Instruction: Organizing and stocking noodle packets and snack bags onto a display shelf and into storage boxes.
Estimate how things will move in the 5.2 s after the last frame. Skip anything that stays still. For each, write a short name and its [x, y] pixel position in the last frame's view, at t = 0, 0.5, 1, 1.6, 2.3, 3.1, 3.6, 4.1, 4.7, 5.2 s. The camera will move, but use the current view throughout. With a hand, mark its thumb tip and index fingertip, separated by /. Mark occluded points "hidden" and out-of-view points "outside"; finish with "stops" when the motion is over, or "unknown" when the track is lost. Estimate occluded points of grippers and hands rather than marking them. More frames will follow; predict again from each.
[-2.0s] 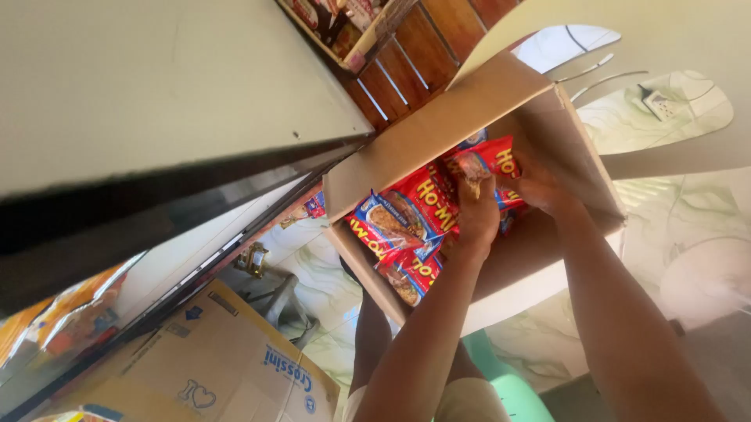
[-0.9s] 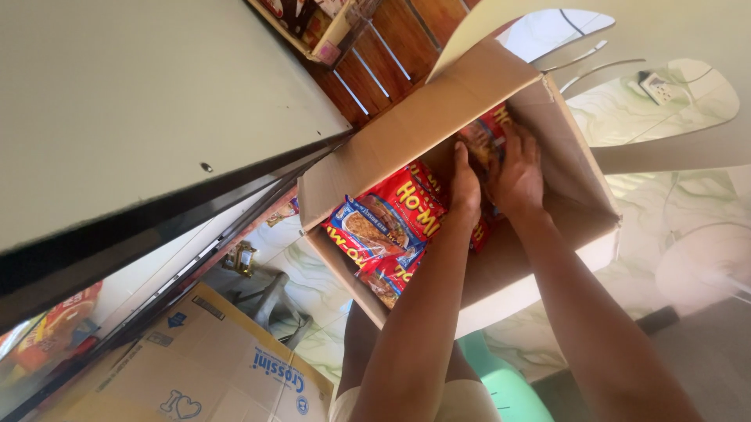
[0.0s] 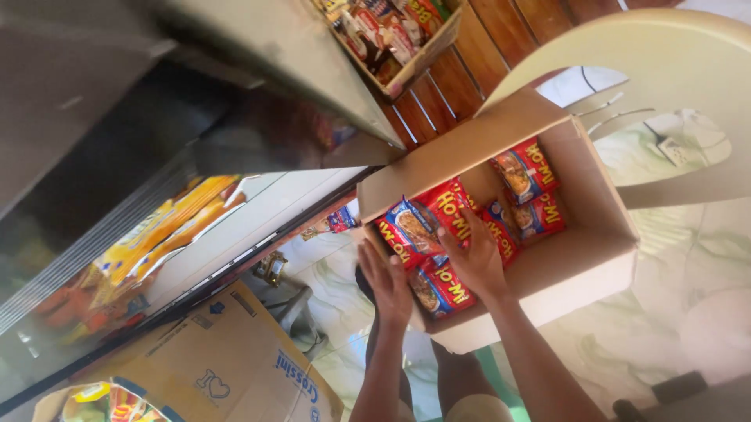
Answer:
left hand: [388, 260]/[362, 243] [395, 259]/[362, 241] [401, 268]/[372, 254] outside unknown
right hand: [441, 232]/[464, 210] [421, 251]/[432, 228] [437, 263]/[449, 240] [288, 411]/[284, 395] outside outside outside outside unknown

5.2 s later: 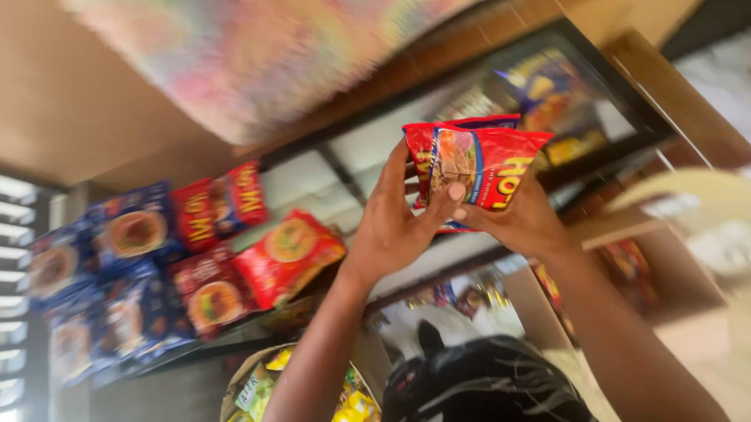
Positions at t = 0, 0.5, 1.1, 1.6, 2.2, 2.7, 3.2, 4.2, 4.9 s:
red Ho-Mi noodle packets: [472, 172] [651, 299] [614, 302] [592, 306] [594, 304] [601, 303] stops
bright red Lucky Me noodle packets: [290, 257] [290, 257] [290, 257] [290, 257] [290, 257] [290, 257] [290, 257] [303, 241] [333, 214]
left hand: [464, 190]/[428, 127] [648, 278]/[630, 269] [625, 288]/[614, 293] [626, 296]/[593, 289] [626, 290]/[610, 288] [590, 303]/[581, 290] [377, 306]/[376, 291] [272, 289]/[250, 273] [321, 245]/[277, 210]
right hand: [456, 205]/[470, 148] [669, 303]/[675, 283] [632, 306]/[634, 281] [611, 318]/[619, 293] [604, 307]/[613, 290] [619, 296]/[614, 284] [443, 295]/[424, 283] [312, 252]/[311, 212] [337, 243]/[339, 185]

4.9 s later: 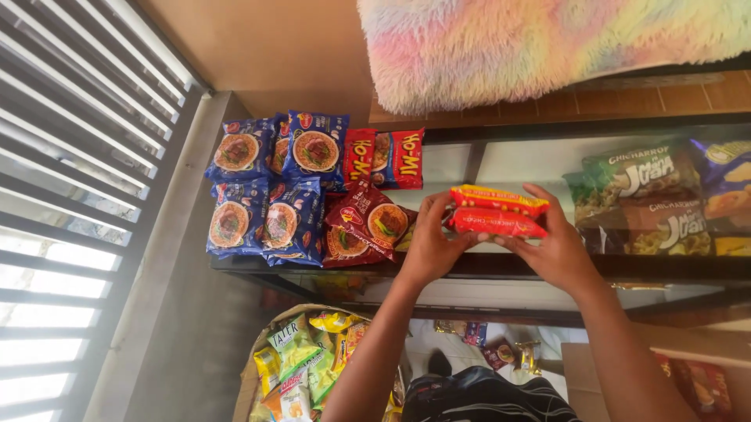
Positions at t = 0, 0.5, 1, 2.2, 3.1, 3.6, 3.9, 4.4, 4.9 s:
red Ho-Mi noodle packets: [708, 384] [708, 384] [708, 384] [708, 384] [712, 384] [703, 384] [714, 387] outside [676, 384]
bright red Lucky Me noodle packets: [499, 212] [562, 252] [681, 383] [688, 371] [686, 375] [681, 374] [675, 373] [684, 375] [723, 383]
left hand: [481, 236]/[454, 186] [528, 246]/[516, 203] [717, 393]/[692, 368] [704, 378]/[675, 369] [702, 396]/[665, 366] [688, 385]/[667, 356] [679, 384]/[660, 356] [683, 383]/[664, 367] [724, 376]/[685, 348]
right hand: [500, 241]/[527, 187] [585, 265]/[591, 215] [720, 398]/[712, 378] [706, 384]/[703, 381] [724, 385]/[720, 387] [709, 377]/[699, 376] [722, 381]/[723, 387] outside [673, 396]/[660, 396]

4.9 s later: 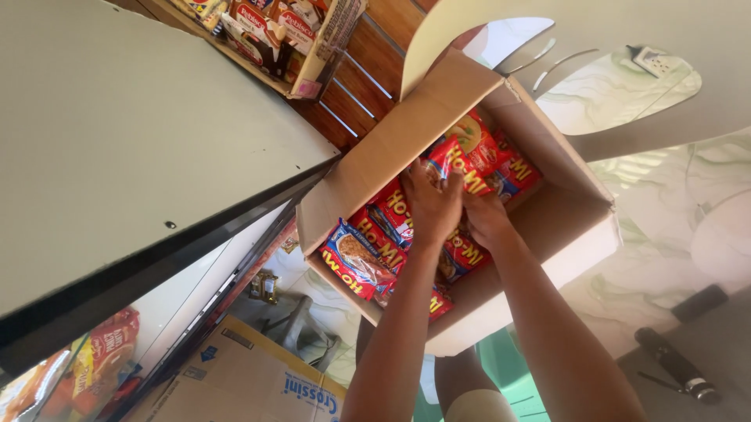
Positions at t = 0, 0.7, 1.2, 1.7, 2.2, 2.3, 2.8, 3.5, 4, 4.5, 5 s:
red Ho-Mi noodle packets: [453, 171] [439, 164] stops
red Ho-Mi noodle packet: [513, 172] [502, 181] [502, 192] [485, 215] hidden hidden hidden hidden hidden hidden hidden
left hand: [456, 168]/[411, 148] [469, 205]/[461, 162] [456, 159]/[451, 152] [475, 195]/[451, 166] [478, 219]/[468, 192] [471, 243]/[463, 213] unknown
right hand: [457, 190]/[453, 190] [496, 197]/[525, 156] [499, 206]/[517, 180] [488, 164]/[485, 149] [486, 204]/[484, 186] [489, 231]/[487, 209] outside outside outside outside outside

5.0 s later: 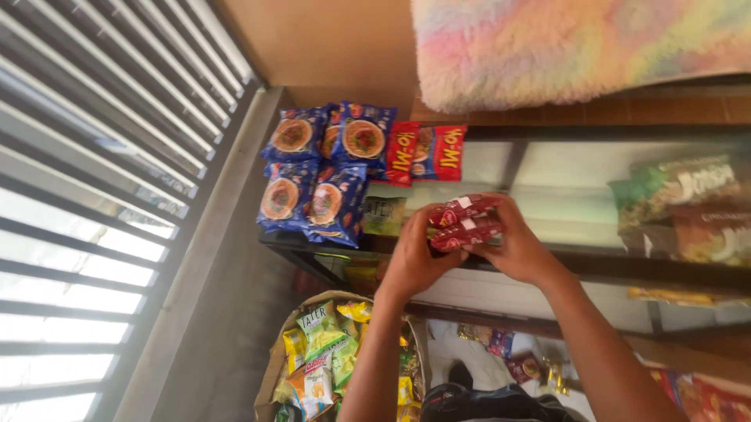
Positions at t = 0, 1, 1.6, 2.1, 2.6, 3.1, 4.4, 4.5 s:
dark red noodle packets: [465, 224] outside outside outside outside outside stops
blue noodle packets: [333, 204] hidden hidden hidden hidden hidden [344, 180] [343, 177]
left hand: [460, 245]/[438, 202] outside outside outside outside outside [330, 203]/[319, 191] [330, 204]/[317, 189]
right hand: [468, 241]/[478, 195] outside outside outside outside outside [350, 174]/[352, 178] [349, 172]/[352, 176]

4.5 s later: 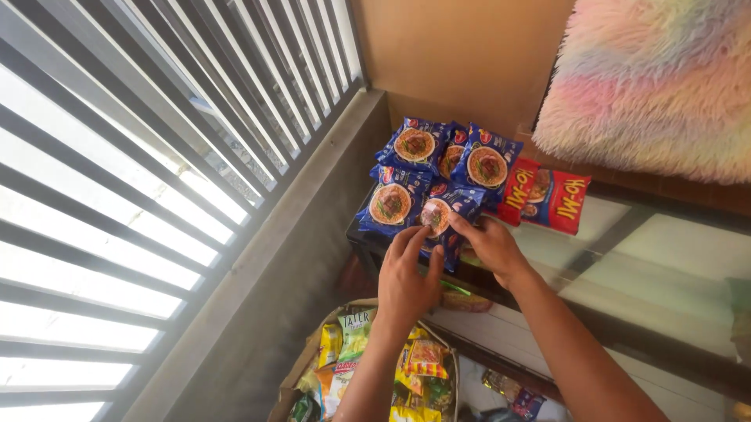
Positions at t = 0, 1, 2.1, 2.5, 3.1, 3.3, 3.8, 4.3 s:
blue noodle packets: [446, 218] [505, 250] [630, 285] [634, 286] [633, 286] [655, 302] outside outside
blue noodle packets: [393, 203] [458, 220] [477, 232] [477, 232] [477, 232] [477, 232] [477, 232] hidden
left hand: [439, 248]/[429, 229] [469, 231]/[442, 195] [609, 277]/[589, 231] [623, 318]/[595, 234] [626, 319]/[595, 243] [652, 331]/[624, 254] outside outside
right hand: [454, 216]/[450, 216] [506, 241]/[501, 225] [644, 295]/[636, 267] [617, 319]/[653, 256] [612, 321]/[667, 259] [639, 336]/[696, 279] outside outside

